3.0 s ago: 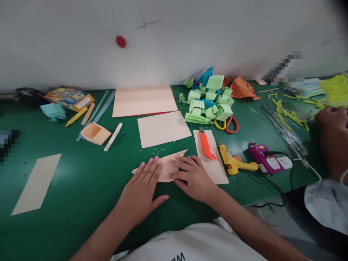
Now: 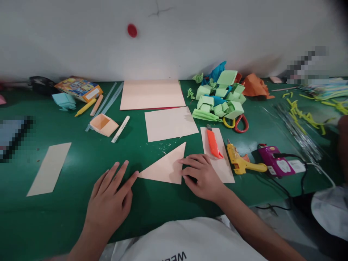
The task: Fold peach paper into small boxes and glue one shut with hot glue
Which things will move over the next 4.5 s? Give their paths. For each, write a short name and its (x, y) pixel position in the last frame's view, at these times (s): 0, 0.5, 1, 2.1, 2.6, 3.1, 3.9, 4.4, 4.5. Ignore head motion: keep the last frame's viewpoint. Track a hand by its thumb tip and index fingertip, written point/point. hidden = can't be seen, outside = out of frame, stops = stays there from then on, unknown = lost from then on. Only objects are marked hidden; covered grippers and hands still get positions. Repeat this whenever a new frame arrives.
square peach paper sheet: (167, 167) (172, 172) (169, 178) (172, 176) (172, 176) (174, 176) (174, 174) (174, 178) (173, 177)
left hand: (128, 187)/(138, 174) (135, 197)/(152, 184) (177, 148)/(177, 146) (181, 145)/(175, 150) (182, 146)/(175, 151) (183, 147)/(177, 152) (186, 145)/(184, 150) (186, 147)/(181, 153) (185, 147)/(180, 152)
right hand: (187, 174)/(182, 177) (191, 173)/(187, 177) (185, 172)/(182, 176) (177, 141)/(178, 144) (179, 142)/(178, 145) (183, 142)/(184, 146) (189, 140)/(189, 142) (186, 143)/(189, 145) (185, 142)/(187, 145)

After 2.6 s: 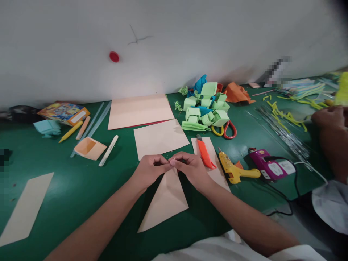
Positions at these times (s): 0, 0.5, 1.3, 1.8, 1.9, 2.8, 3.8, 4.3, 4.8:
square peach paper sheet: (166, 199) (168, 199) (167, 198) (167, 202) (167, 201) (164, 189) (171, 170) (168, 167) (166, 167)
left hand: (174, 164)/(168, 170) (175, 165)/(170, 170) (177, 163)/(176, 169) (178, 165)/(173, 171) (177, 165)/(173, 171) (174, 165)/(169, 172) (144, 172)/(143, 179) (131, 168)/(133, 173) (136, 175)/(142, 163)
right hand: (170, 161)/(170, 163) (173, 161)/(175, 164) (180, 157)/(180, 159) (178, 161)/(180, 163) (176, 160)/(179, 163) (178, 157)/(177, 161) unknown

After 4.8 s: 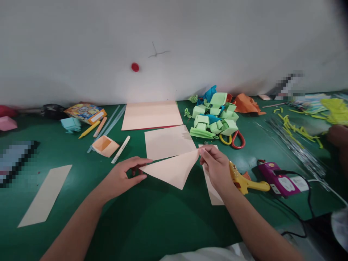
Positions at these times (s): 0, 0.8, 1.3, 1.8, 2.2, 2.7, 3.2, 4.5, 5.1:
square peach paper sheet: (174, 169) (153, 183) (161, 176) (163, 178) (165, 190) (167, 200) (164, 179) (162, 167) (164, 172)
left hand: (146, 173)/(151, 162) (140, 163)/(134, 172) (149, 165)/(142, 165) (154, 171)/(151, 156) (150, 192)/(162, 190) (157, 211)/(169, 200) (147, 190)/(159, 185) (156, 183)/(169, 178) (156, 186)/(169, 184)
right hand: (201, 149)/(198, 151) (179, 187)/(173, 168) (180, 171)/(188, 179) (179, 171)/(174, 174) (179, 182)/(167, 173) (184, 204)/(166, 201) (183, 186)/(175, 187) (178, 166)/(179, 153) (181, 163)/(179, 161)

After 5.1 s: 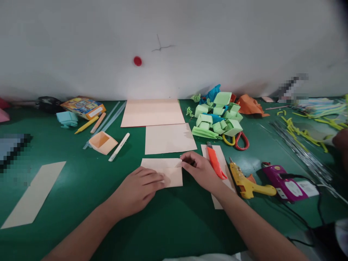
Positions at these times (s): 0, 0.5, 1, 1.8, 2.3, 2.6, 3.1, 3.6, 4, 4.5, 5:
square peach paper sheet: (164, 172) (166, 173) (167, 173) (163, 166) (163, 162) (163, 162) (162, 163) (161, 164) (162, 164) (162, 163) (160, 165)
left hand: (156, 187)/(170, 185) (157, 188)/(170, 189) (157, 188)/(172, 187) (154, 173)/(159, 163) (157, 184)/(169, 172) (161, 192)/(169, 172) (161, 193)/(169, 172) (160, 194)/(167, 170) (160, 200)/(163, 172) (155, 203)/(157, 174) (143, 178)/(153, 172)
right hand: (183, 163)/(181, 160) (182, 160)/(183, 154) (187, 160)/(184, 153) (176, 183)/(168, 168) (175, 182)/(169, 163) (175, 183)/(169, 164) (175, 182)/(170, 165) (175, 183)/(169, 164) (175, 184)/(169, 164) (156, 214)/(157, 175) (178, 185)/(172, 169)

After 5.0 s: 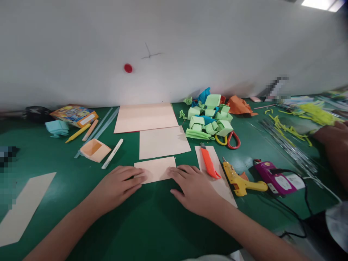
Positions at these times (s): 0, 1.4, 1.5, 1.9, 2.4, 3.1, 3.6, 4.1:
square peach paper sheet: (156, 170) (164, 174) (164, 175) (160, 172) (164, 173) (165, 170) (157, 167) (158, 170)
left hand: (138, 185)/(149, 178) (159, 172)/(158, 181) (159, 172)/(160, 178) (161, 172)/(160, 177) (161, 172)/(162, 180) (161, 171)/(162, 179) (158, 174)/(158, 174) (147, 180)/(151, 172)
right hand: (174, 189)/(167, 173) (163, 190)/(162, 159) (163, 188)/(160, 161) (162, 194)/(161, 163) (171, 175)/(171, 154) (175, 171)/(174, 151) (169, 180)/(158, 176) (169, 184)/(160, 181)

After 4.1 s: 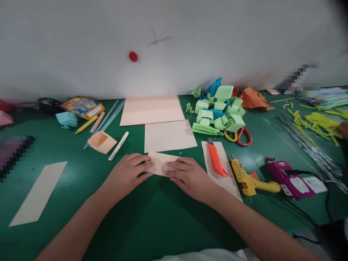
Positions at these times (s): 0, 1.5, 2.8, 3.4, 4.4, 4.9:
left hand: (150, 172)/(155, 165) (155, 169)/(168, 162) (154, 170)/(165, 161) (156, 171)/(160, 158) (149, 159)/(137, 141) (148, 162)/(149, 161)
right hand: (173, 178)/(163, 175) (175, 176)/(163, 174) (190, 161)/(178, 157) (173, 177)/(165, 160) (184, 153)/(179, 146) (183, 155)/(183, 157)

